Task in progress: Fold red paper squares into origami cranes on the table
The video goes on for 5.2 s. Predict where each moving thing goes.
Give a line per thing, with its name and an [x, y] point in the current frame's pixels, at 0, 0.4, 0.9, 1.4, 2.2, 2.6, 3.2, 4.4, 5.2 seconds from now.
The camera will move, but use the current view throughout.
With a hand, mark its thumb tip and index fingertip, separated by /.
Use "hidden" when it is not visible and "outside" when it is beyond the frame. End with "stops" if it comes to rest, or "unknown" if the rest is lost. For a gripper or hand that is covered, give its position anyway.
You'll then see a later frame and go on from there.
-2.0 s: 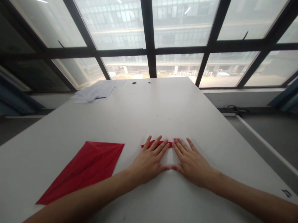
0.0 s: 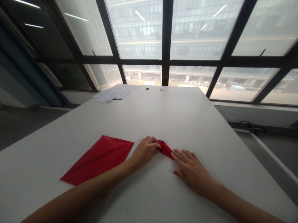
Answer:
left hand: [160, 149]/[162, 149] [161, 150]/[160, 152] [162, 152]/[162, 153] [162, 152]/[162, 153] [162, 154]/[163, 155] [163, 155]/[163, 155] [163, 152]/[163, 155] [156, 156]/[166, 153] [152, 159]/[165, 155]
right hand: [176, 169]/[171, 154] [175, 170]/[171, 154] [175, 169]/[172, 154] [177, 164]/[171, 153] [179, 157]/[176, 158] [167, 153]/[167, 156] [168, 152]/[169, 155] [167, 152]/[168, 153] [171, 156]/[164, 156]

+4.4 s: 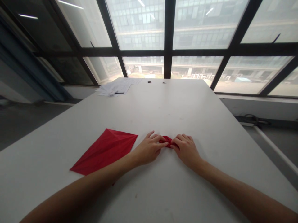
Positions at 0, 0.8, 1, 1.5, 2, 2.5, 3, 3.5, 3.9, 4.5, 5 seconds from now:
narrow folded red origami paper: [168, 141] [167, 141] [167, 141] [174, 144] [174, 145] [171, 142] [167, 140] [168, 143] [173, 143] [173, 128] [179, 122]
left hand: [161, 148]/[170, 146] [156, 151]/[169, 147] [155, 153]/[166, 146] [174, 163]/[175, 142] unknown
right hand: [171, 144]/[172, 145] [175, 148]/[168, 148] [176, 149]/[168, 148] [185, 145]/[177, 143] [182, 166]/[178, 147] [198, 165]/[191, 152] [174, 169]/[175, 146] [174, 169]/[175, 145] [181, 142]/[176, 139] [174, 128]/[173, 126] [181, 121]/[180, 121]

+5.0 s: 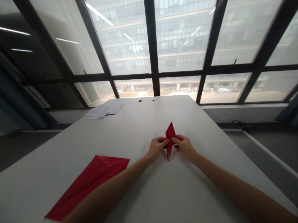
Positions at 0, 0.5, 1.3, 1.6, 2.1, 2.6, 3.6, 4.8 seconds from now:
left hand: [171, 138]/[170, 141] [169, 140]/[169, 140] [171, 142]/[171, 142] [171, 143]/[170, 141] [171, 144]/[172, 138] [172, 146]/[175, 136] [171, 146]/[176, 138] [171, 143]/[172, 142]

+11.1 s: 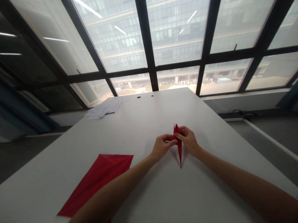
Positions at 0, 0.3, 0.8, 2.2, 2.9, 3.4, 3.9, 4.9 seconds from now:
left hand: [177, 140]/[177, 138] [176, 139]/[176, 138] [174, 137]/[173, 136] [171, 134]/[171, 131] [170, 135]/[168, 134] [173, 136]/[174, 138] [172, 135]/[173, 137] [172, 136]/[169, 135]

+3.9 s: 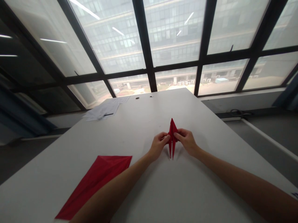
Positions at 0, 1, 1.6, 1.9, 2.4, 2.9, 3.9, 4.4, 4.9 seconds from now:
left hand: [170, 136]/[171, 137] [170, 136]/[167, 135] [172, 137]/[168, 131] [171, 137]/[167, 131] [170, 136]/[169, 137] [169, 134]/[171, 136] [171, 138]/[167, 134] [170, 137]/[165, 128] [167, 132]/[170, 136]
right hand: [174, 133]/[173, 133] [173, 133]/[173, 133] [174, 132]/[173, 132] [175, 131]/[172, 133] [171, 137]/[169, 136] [172, 137]/[171, 137] [172, 134]/[173, 135] [171, 138]/[169, 135] [170, 139]/[170, 132]

